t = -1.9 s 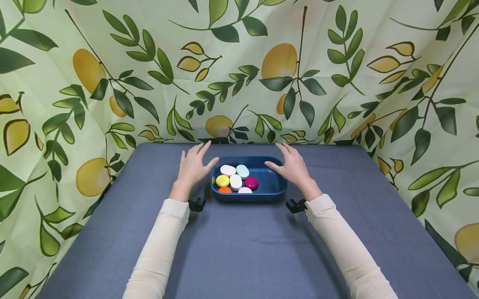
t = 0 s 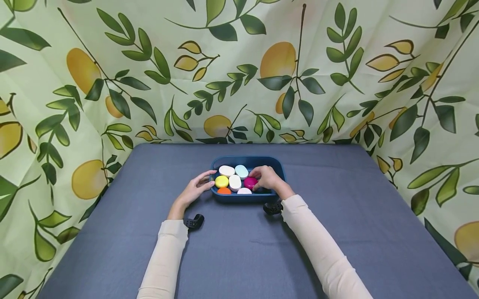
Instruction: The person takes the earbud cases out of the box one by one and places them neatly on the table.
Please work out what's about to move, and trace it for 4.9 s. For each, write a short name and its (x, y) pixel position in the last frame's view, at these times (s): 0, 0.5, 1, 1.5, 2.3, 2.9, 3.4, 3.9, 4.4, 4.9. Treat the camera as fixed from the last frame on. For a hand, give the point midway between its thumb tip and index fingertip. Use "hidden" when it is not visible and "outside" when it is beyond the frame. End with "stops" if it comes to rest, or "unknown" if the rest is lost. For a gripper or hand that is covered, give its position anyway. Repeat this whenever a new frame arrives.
magenta round earbud case: (251, 182) (252, 178) (250, 183) (242, 194) (229, 213) stops
right hand: (252, 183) (255, 178) (251, 185) (245, 196) (230, 215) (227, 215) (237, 201) (251, 178) (251, 185) (251, 187)

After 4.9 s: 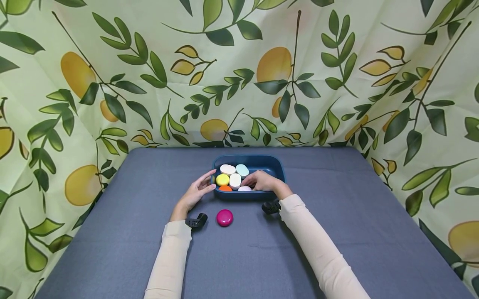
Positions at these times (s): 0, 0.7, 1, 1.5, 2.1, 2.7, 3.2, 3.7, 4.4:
pale pink round earbud case: (245, 189) (246, 183) (247, 181) (247, 188) (247, 212) (242, 218) stops
right hand: (249, 190) (250, 185) (250, 183) (249, 191) (249, 215) (244, 222) (244, 220) (241, 208) (233, 187)

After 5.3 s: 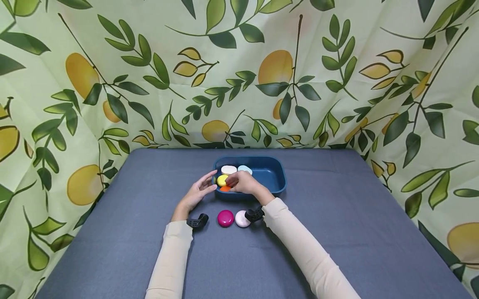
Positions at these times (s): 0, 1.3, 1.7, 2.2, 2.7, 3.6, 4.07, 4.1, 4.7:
orange round earbud case: (225, 189) (227, 189) (228, 190) (228, 187) (236, 180) (252, 195) (259, 213) (259, 214) (260, 219)
right hand: (228, 188) (231, 189) (231, 189) (231, 188) (239, 181) (255, 197) (262, 215) (262, 217) (262, 222)

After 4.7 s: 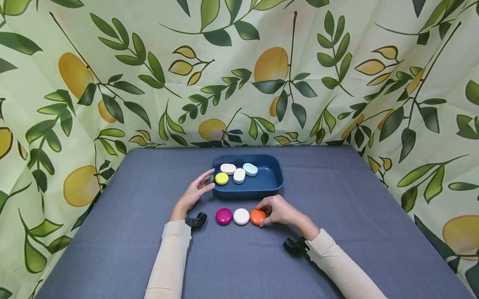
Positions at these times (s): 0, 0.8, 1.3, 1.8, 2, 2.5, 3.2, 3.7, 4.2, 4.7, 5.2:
yellow round earbud case: (222, 179) (222, 179) (222, 179) (221, 179) (221, 179) (221, 183) (221, 184) (223, 175) (233, 179) (249, 188) (267, 202)
right hand: (260, 220) (248, 203) (230, 182) (221, 178) (221, 181) (222, 184) (222, 185) (224, 176) (236, 180) (252, 189) (269, 204)

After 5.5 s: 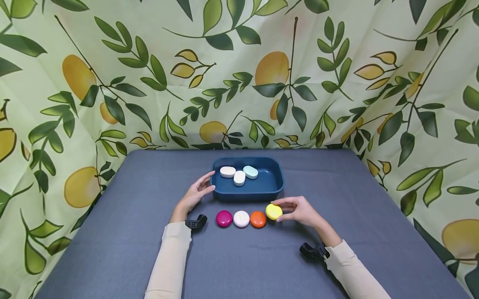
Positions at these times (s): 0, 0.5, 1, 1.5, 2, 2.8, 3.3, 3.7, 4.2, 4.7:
right hand: (277, 213) (279, 219) (277, 221) (278, 215) (270, 197) (254, 171) (256, 171) (254, 172) (255, 171) (256, 166)

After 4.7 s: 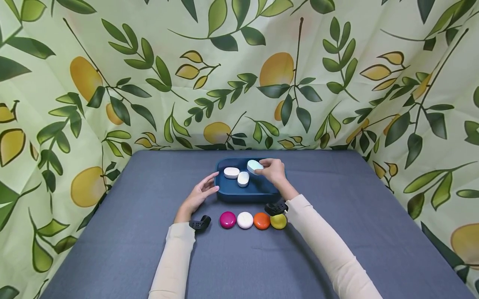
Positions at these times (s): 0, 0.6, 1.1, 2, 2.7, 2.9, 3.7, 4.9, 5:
light blue oval earbud case: (255, 167) (251, 179) (247, 194) (237, 236) stops
right hand: (260, 167) (256, 181) (252, 196) (241, 239) (240, 241) (241, 239) (242, 233) (247, 178) (247, 176)

